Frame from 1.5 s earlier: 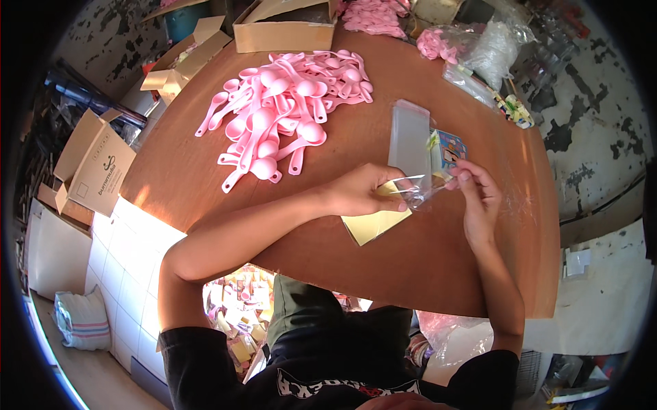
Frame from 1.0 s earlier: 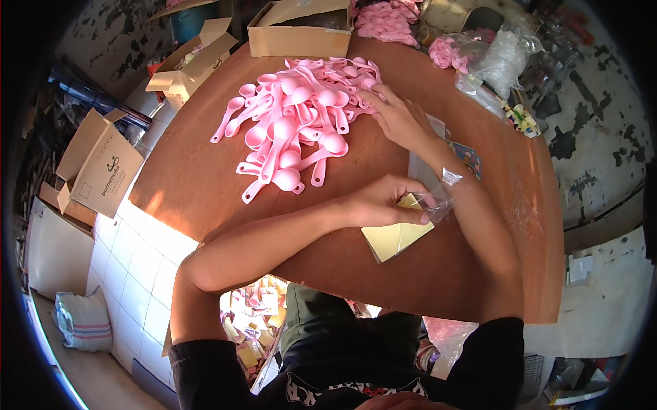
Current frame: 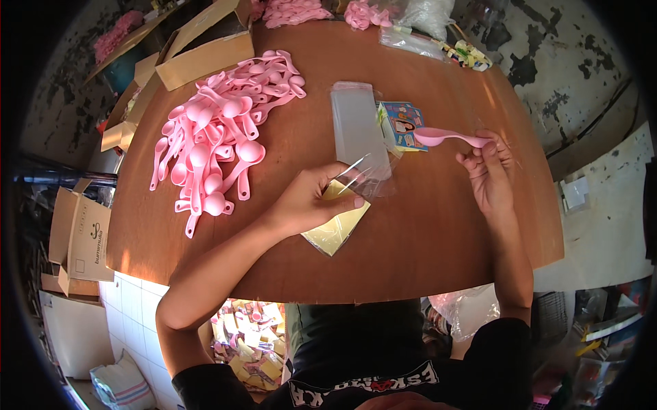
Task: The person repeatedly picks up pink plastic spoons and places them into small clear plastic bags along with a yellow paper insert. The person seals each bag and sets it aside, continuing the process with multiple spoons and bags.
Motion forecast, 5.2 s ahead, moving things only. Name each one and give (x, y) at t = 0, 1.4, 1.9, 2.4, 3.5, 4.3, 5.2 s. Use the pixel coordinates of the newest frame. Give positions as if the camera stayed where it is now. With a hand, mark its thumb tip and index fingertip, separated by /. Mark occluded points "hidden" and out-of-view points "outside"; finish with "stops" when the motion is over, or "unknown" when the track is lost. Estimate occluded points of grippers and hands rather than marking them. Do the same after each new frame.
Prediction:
clear plastic bag with yellow insert: (344, 210) (364, 226) (482, 158) (379, 242) (357, 266) (356, 266) (372, 233)
pink plastic spoon: (448, 136) (394, 203) (508, 154) (367, 224) (359, 246) (360, 246) (360, 224)
left hand: (361, 204)/(360, 183) (377, 239)/(380, 187) (355, 173)/(340, 128) (352, 206)/(383, 166) (369, 222)/(384, 207) (372, 220)/(388, 205) (361, 196)/(373, 174)
right hand: (486, 139)/(476, 134) (429, 180)/(415, 178) (535, 145)/(515, 132) (411, 160)/(389, 169) (397, 207)/(402, 202) (396, 209)/(397, 209) (499, 132)/(496, 131)

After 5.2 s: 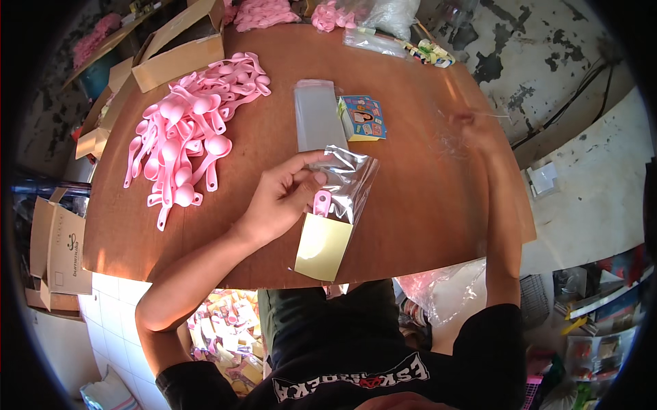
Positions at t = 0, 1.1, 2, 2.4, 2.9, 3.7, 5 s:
clear plastic bag with yellow insert: (334, 215) (350, 148) (342, 184) (336, 198) (338, 200) hidden hidden
pink plastic spoon: (321, 208) (340, 145) (328, 178) (324, 176) (323, 176) hidden hidden
left hand: (320, 180)/(331, 160) (322, 177)/(302, 118) (319, 168)/(328, 157) (315, 163)/(324, 156) (311, 168)/(324, 159) (320, 186)/(323, 164) (280, 352)/(286, 325)
right hand: (458, 119)/(456, 119) (372, 125)/(374, 118) (367, 171)/(360, 163) (364, 169)/(359, 161) (370, 172)/(361, 170) (356, 189)/(355, 177) (333, 189)/(325, 165)

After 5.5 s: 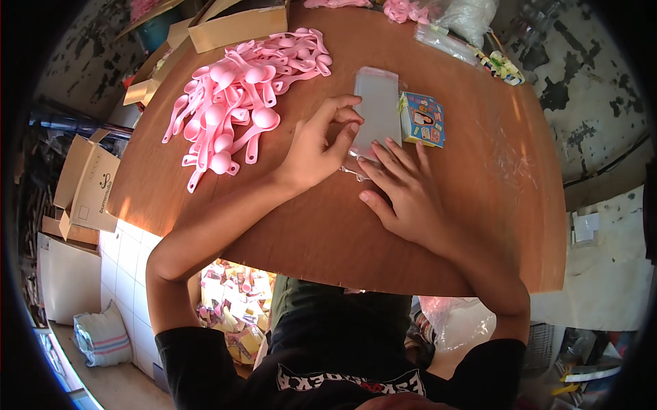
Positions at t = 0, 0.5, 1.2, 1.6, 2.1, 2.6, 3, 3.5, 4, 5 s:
clear plastic bag: (376, 115) (376, 115) (380, 119) (380, 120) (381, 119) (374, 148) (370, 138) (371, 132) (378, 146) (378, 166)
yellow paper insert with blue printed front: (423, 118) (423, 118) (423, 118) (423, 118) (423, 118) (423, 118) (424, 115) (448, 106) (413, 97) (366, 177)
left hand: (357, 125)/(362, 102) (352, 143)/(371, 121) (361, 154)/(365, 148) (361, 155)/(366, 148) (362, 151)/(367, 145) (372, 150)/(376, 139) (366, 131)/(368, 125) (361, 127)/(365, 126) (371, 143)/(375, 141) (385, 158)/(393, 133)
right hand: (365, 196)/(368, 164) (372, 190)/(379, 152) outside unknown

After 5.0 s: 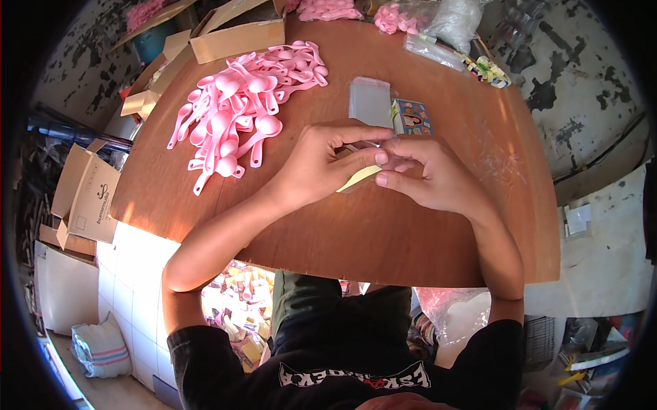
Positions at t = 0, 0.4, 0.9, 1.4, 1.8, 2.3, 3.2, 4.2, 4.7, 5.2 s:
clear plastic bag: (372, 166) (368, 184) (367, 197) (367, 194) (359, 189) (359, 190) (366, 188) (372, 186) (411, 166) (382, 185)
yellow paper insert with blue printed front: (361, 176) (355, 194) (359, 204) (359, 202) (353, 195) (351, 197) (361, 199) (363, 204) (399, 186) (362, 212)
pink plastic spoon: hidden hidden hidden (323, 68) (395, 72) (419, 125) (408, 142) (396, 157) (423, 159) (369, 191)
left hand: (378, 158)/(384, 136) (384, 177)/(388, 158) (389, 192)/(396, 173) (389, 191)/(396, 175) (382, 174)/(383, 159) (380, 186)/(381, 162) (378, 173)/(380, 171) (383, 141)/(404, 144) (380, 162)/(398, 131) (378, 171)/(392, 138)
right hand: (382, 176)/(377, 165) (406, 94)/(397, 88) (319, 83)/(320, 71) (338, 59)/(339, 54) (424, 73)/(424, 65) (459, 109)/(455, 98) (440, 120)/(434, 108) (426, 138)/(431, 123) (442, 142)/(444, 128) (418, 146)/(411, 128)

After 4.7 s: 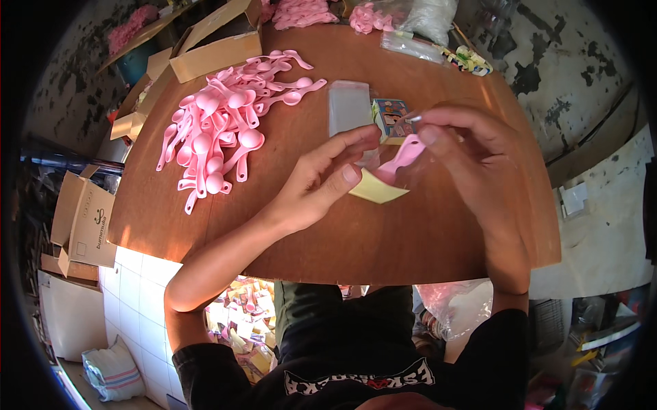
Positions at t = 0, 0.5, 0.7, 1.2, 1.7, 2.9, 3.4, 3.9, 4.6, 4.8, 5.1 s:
clear plastic bag: (388, 167) (362, 189) (352, 222) (348, 245) (350, 248) (361, 198) (384, 123) (382, 185) (375, 184) (372, 190) (368, 194)
yellow paper insert with blue printed front: (378, 189) (345, 218) (334, 243) (331, 264) (329, 262) (353, 224) (379, 139) (370, 213) (370, 205) stops
pink plastic spoon: (400, 159) (350, 196) (347, 209) (353, 231) hidden (353, 199) (389, 121) (375, 172) (371, 175) (370, 176) (365, 174)
left hand: (357, 167)/(376, 133) (358, 176)/(369, 141) (366, 173)/(380, 165) (371, 208)/(382, 194) (371, 219)/(387, 201) (359, 178)/(361, 169) (338, 165)/(330, 111) (374, 188)/(378, 177) (359, 167)/(364, 157) (353, 161)/(360, 155) (348, 158)/(354, 155)
right hand: (418, 139)/(418, 126) (393, 146)/(385, 130) (392, 162)/(388, 154) (383, 189)/(387, 181) (392, 196)/(395, 193) (464, 129)/(462, 116) (415, 107)/(417, 100) (407, 146)/(399, 143) (398, 170)/(391, 163) (398, 170)/(393, 159) (401, 167)/(393, 156)

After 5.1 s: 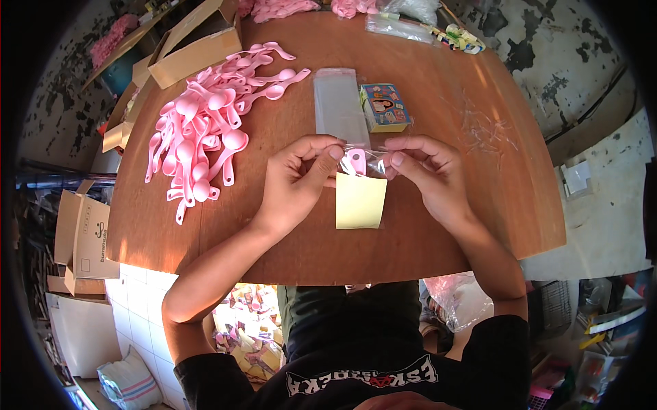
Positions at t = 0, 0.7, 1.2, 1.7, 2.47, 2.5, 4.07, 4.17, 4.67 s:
clear plastic bag: hidden hidden hidden hidden (351, 114) (351, 114) (352, 150) (342, 142) (333, 135)
yellow paper insert with blue printed front: (384, 106) (384, 106) (384, 106) (384, 106) (384, 106) (384, 106) (384, 106) (384, 104) (419, 92)
left hand: (337, 151)/(344, 146) (341, 163)/(353, 154) (337, 170)/(352, 164) (349, 188)/(353, 150) (270, 327)/(269, 305) (280, 329)/(278, 307) (342, 162)/(346, 148) (335, 149)/(339, 134) (324, 137)/(320, 110)
right hand: (394, 157)/(385, 144) (396, 165)/(385, 161) (394, 171)/(384, 168) (384, 180)/(382, 152) (364, 190)/(362, 174) (358, 197)/(356, 179) (392, 135)/(389, 126) (401, 120)/(399, 110) (439, 103)/(438, 98)

